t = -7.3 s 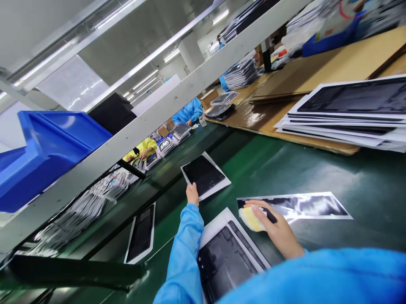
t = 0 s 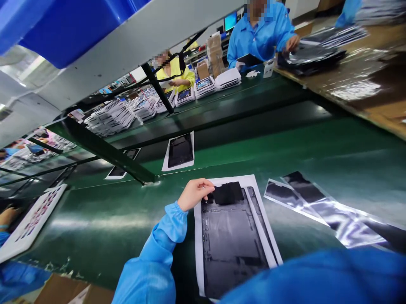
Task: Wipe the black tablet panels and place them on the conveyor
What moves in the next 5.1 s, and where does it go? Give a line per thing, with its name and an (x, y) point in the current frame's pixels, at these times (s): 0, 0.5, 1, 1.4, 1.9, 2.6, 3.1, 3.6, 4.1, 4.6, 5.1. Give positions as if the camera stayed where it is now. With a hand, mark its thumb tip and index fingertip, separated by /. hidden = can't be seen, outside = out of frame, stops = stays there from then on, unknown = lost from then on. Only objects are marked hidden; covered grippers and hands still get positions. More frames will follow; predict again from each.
yellow and white wiping pad: hidden (258, 190) (246, 196) (244, 197) (243, 197) stops
small black film patch: (228, 193) (223, 194) (222, 195) (222, 196) stops
left hand: (214, 189)/(213, 189) (214, 192)/(215, 190) (214, 195)/(217, 193) (214, 195)/(217, 194) (214, 195)/(217, 195) (214, 195)/(217, 195) (214, 195)/(217, 195) (214, 197)/(216, 194) (214, 197)/(216, 195) (216, 198)/(215, 191) (209, 207)/(217, 201)

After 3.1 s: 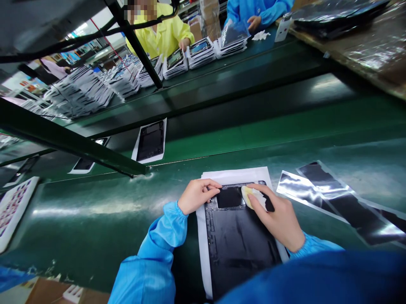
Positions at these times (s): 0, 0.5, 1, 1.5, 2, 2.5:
left hand: (218, 191)/(221, 189) (217, 192)/(220, 189) (218, 192)/(220, 189) (220, 193)/(219, 185) (212, 205)/(222, 197) (214, 212)/(224, 207)

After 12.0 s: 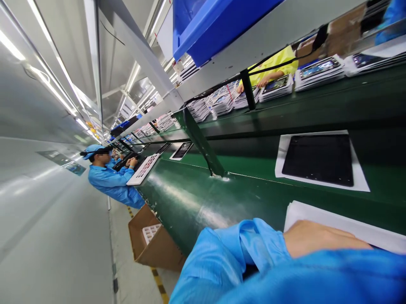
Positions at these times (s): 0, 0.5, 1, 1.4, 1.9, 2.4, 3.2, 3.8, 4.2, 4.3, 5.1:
yellow and white wiping pad: hidden hidden hidden outside outside outside outside outside outside outside (347, 248)
small black film patch: hidden hidden (364, 247) (371, 259) (367, 260) (366, 260) (366, 260) (363, 259) (362, 259) stops

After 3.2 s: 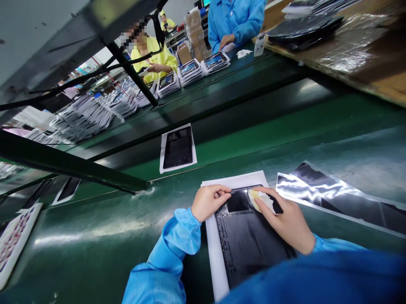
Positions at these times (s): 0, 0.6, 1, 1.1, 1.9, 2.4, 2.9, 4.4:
yellow and white wiping pad: (261, 201) (261, 201) (261, 200) (261, 201) (232, 200) (252, 200) (274, 195) hidden
left hand: (227, 195)/(231, 193) (227, 197)/(231, 193) (228, 198)/(225, 192) (227, 201)/(228, 197) (225, 219)/(230, 211) (221, 217)/(229, 212) (231, 211)/(244, 205) (240, 177)/(240, 179)
right hand: (257, 199)/(254, 191) (257, 199)/(253, 191) (256, 199)/(253, 190) (256, 198)/(252, 190) (232, 200)/(227, 194) (252, 197)/(247, 191) (270, 192)/(266, 184) unknown

